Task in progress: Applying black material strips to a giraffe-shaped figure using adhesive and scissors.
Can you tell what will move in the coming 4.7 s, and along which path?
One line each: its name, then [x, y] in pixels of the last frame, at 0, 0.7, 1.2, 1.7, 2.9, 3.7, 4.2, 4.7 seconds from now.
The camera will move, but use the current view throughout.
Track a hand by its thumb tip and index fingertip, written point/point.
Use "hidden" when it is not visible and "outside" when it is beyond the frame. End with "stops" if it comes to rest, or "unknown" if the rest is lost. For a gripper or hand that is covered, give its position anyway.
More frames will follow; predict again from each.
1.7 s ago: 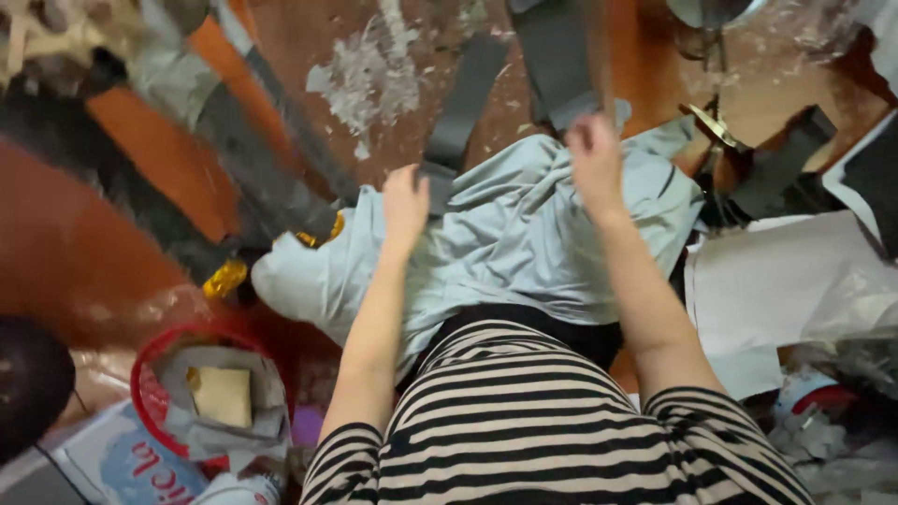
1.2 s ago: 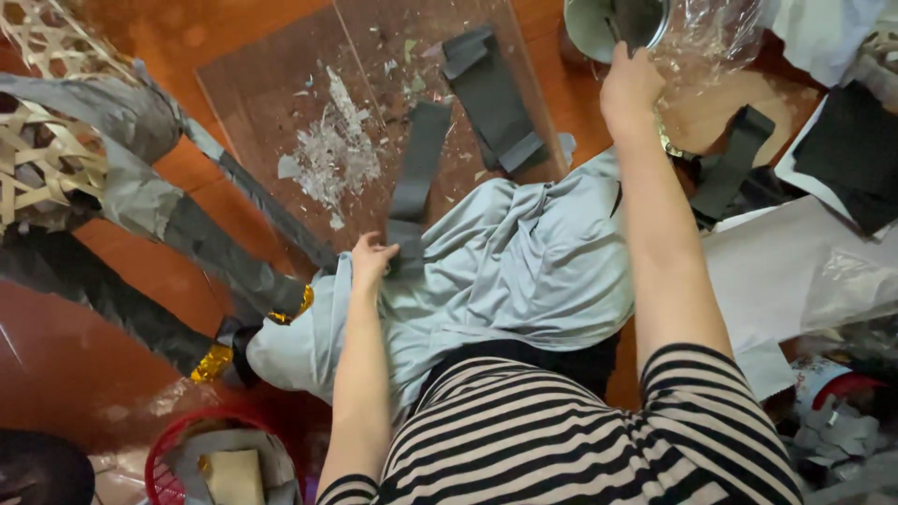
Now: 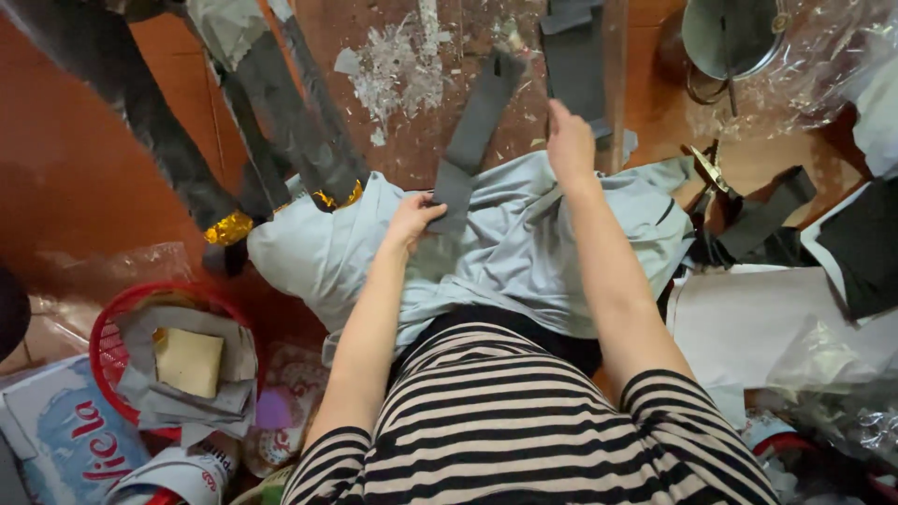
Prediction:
long black paper strip: [474, 133] [470, 142] [475, 109] [468, 121] [481, 137] [284, 61] [210, 68] [173, 106]
thin glue brush stick: [543, 63] [532, 70] [499, 202] [519, 204] [651, 75] stops
woven bamboo giraffe figure: [182, 35] [182, 35] [182, 35] [182, 35] [182, 35] [182, 35] [94, 56] [91, 69]
left hand: [447, 207]/[447, 201] [453, 190]/[462, 186] [463, 125]/[472, 124] [456, 157]/[464, 155] [476, 149]/[471, 137] [219, 108]/[225, 80] [169, 106]/[211, 107] [193, 120]/[236, 109]
right hand: [556, 117]/[551, 102] [562, 118]/[561, 98] [548, 247]/[540, 228] [571, 246]/[563, 226] [511, 161]/[505, 158] [301, 57]/[281, 44] [203, 79]/[202, 71] [172, 107]/[192, 94]

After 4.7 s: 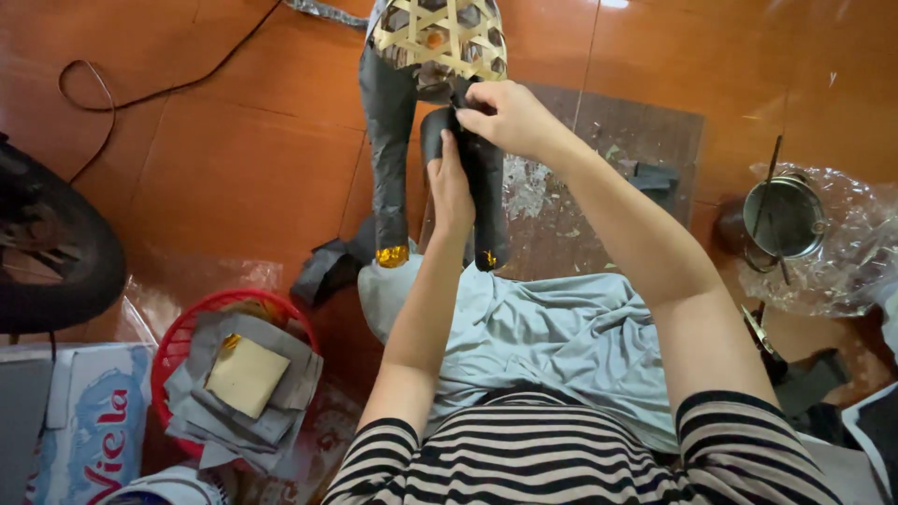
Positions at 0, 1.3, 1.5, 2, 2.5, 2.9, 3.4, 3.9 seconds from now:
long black paper strip: [446, 121] [414, 126] [446, 103] [500, 96] [485, 112] [482, 114] [452, 88] [404, 82]
woven bamboo giraffe figure: [435, 81] [443, 73] [443, 73] [443, 73] [431, 94] [425, 96] [424, 85] [406, 75]
left hand: [445, 135]/[468, 139] [407, 130]/[387, 112] [446, 107]/[423, 63] [481, 123]/[458, 69] [464, 162]/[450, 133] [466, 180]/[456, 158] [439, 173]/[457, 154] [433, 164]/[449, 151]
right hand: [464, 117]/[472, 115] [460, 135]/[433, 116] [478, 148]/[462, 112] [493, 103]/[494, 105] [501, 98]/[495, 103] [497, 105]/[495, 115] [446, 97]/[449, 96] [395, 89]/[405, 91]

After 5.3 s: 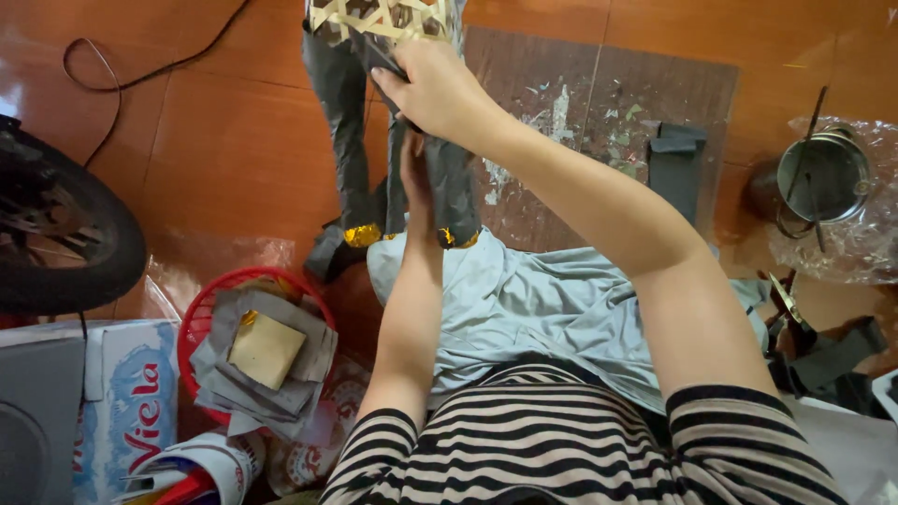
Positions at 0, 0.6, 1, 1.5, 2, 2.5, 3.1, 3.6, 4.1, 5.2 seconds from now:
long black paper strip: [382, 59] [357, 58] [381, 59] [411, 67] [401, 61] [427, 69] [483, 61] [463, 50] [439, 68] [441, 83]
woven bamboo giraffe figure: [379, 42] [399, 38] [405, 40] [399, 44] [393, 43] [397, 49] [401, 54] [401, 46] [386, 49] [391, 60]
left hand: [403, 126]/[436, 101] [447, 137]/[458, 117] [437, 128]/[453, 117] [440, 131]/[460, 129] [426, 132]/[460, 121] [454, 135]/[465, 118] [453, 134]/[469, 123] [449, 136]/[470, 128] [452, 98]/[402, 73] [446, 157]/[470, 170]
right hand: [375, 70]/[397, 87] [360, 73]/[388, 81] [378, 72]/[404, 79] [407, 82]/[427, 95] [394, 72]/[412, 89] [420, 72]/[431, 84] [519, 33]/[512, 39] [486, 29]/[480, 25] [470, 38]/[456, 39] [504, 18]/[471, 11]

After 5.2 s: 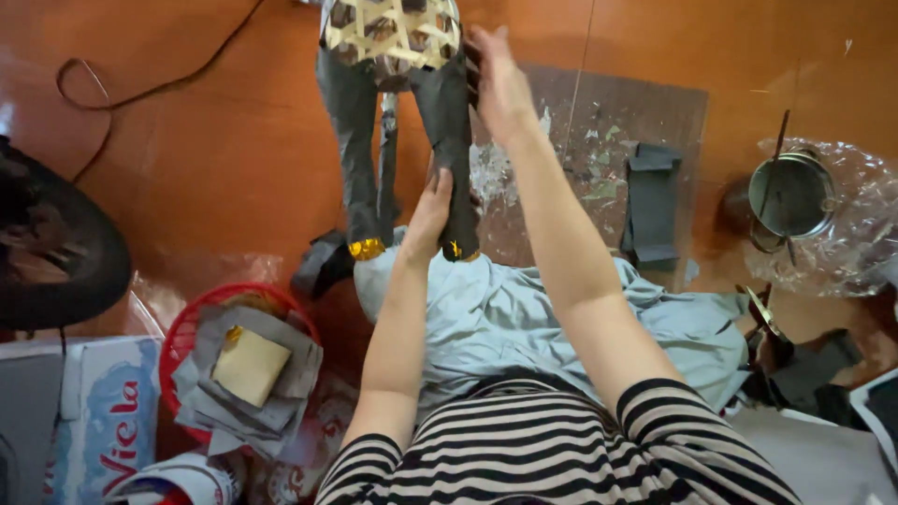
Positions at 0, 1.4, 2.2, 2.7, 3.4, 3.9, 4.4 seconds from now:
long black paper strip: [441, 95] [421, 84] [421, 84] [421, 84] hidden hidden hidden
woven bamboo giraffe figure: [393, 73] [373, 61] [373, 61] [373, 61] [375, 82] [383, 95] [387, 98]
left hand: [444, 167]/[468, 180] [407, 193]/[407, 172] [407, 225]/[417, 210] [401, 212]/[416, 200] [411, 159]/[433, 151] [405, 156]/[438, 145] [418, 154]/[435, 143]
right hand: [503, 36]/[470, 28] [484, 139]/[477, 142] [460, 40]/[450, 29] [481, 124]/[474, 124] [578, 269]/[567, 267] stops

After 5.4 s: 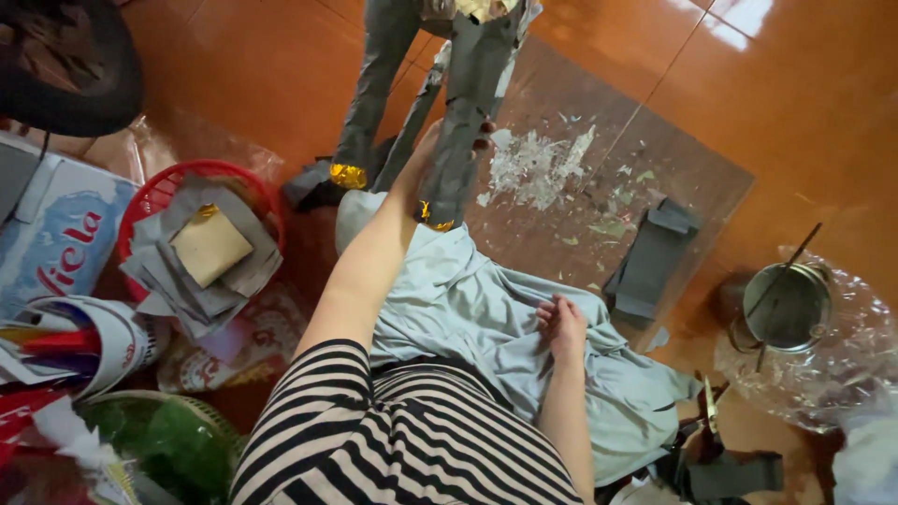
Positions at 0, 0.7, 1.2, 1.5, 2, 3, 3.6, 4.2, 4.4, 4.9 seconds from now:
woven bamboo giraffe figure: [442, 31] [461, 21] [469, 42] [456, 36] [425, 53] stops
wide black paper strip: hidden hidden hidden hidden hidden [605, 274] [503, 289] [509, 281] [513, 273] [565, 232]
black-handled pinking shears: [710, 414] [710, 414] [710, 414] [710, 414] [710, 414] [710, 414] [710, 414] [699, 405] [708, 403] [751, 470]
left hand: [466, 121]/[485, 120] [456, 114]/[482, 113] [458, 89]/[466, 63] [442, 86]/[454, 57] [492, 306]/[499, 305] [423, 503]/outside [507, 247]/[514, 256] [509, 258]/[518, 252] [512, 259]/[510, 259] [552, 230]/[557, 176]
right hand: [563, 297]/[555, 293] [560, 291]/[557, 289] [463, 217]/[484, 186] [449, 220]/[482, 181] [540, 283]/[531, 296] [579, 315]/[598, 321] [507, 324]/[526, 298] [681, 417]/[699, 407] [687, 413]/[706, 400] [758, 465]/[753, 456]

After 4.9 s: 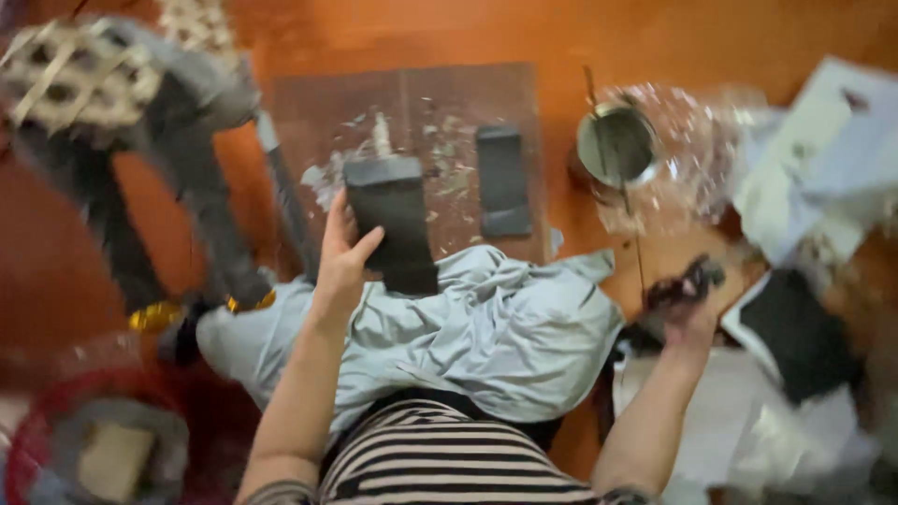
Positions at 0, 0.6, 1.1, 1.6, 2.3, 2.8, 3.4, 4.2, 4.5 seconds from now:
wide black paper strip: [393, 224] [349, 260] [338, 290] [345, 290] [355, 310] [368, 317] [389, 293] [379, 289] [379, 299]
black-handled pinking shears: [688, 288] [406, 351] [403, 354] [395, 347] [394, 350] [393, 344] [419, 286] [422, 367] [439, 349]
left hand: [378, 233]/[351, 184] [316, 286]/[299, 212] [308, 310]/[315, 232] [316, 304]/[333, 249] [361, 289]/[355, 278] [380, 302]/[359, 287] [369, 288]/[366, 279] [374, 285]/[350, 230] [377, 296]/[355, 232]
right hand: [692, 278]/[686, 273] [465, 406]/[409, 318] [455, 358]/[410, 333] [451, 393]/[411, 331] [448, 390]/[406, 334] [430, 384]/[406, 325] [420, 281]/[429, 238] [446, 421]/[422, 341] [468, 394]/[439, 328]

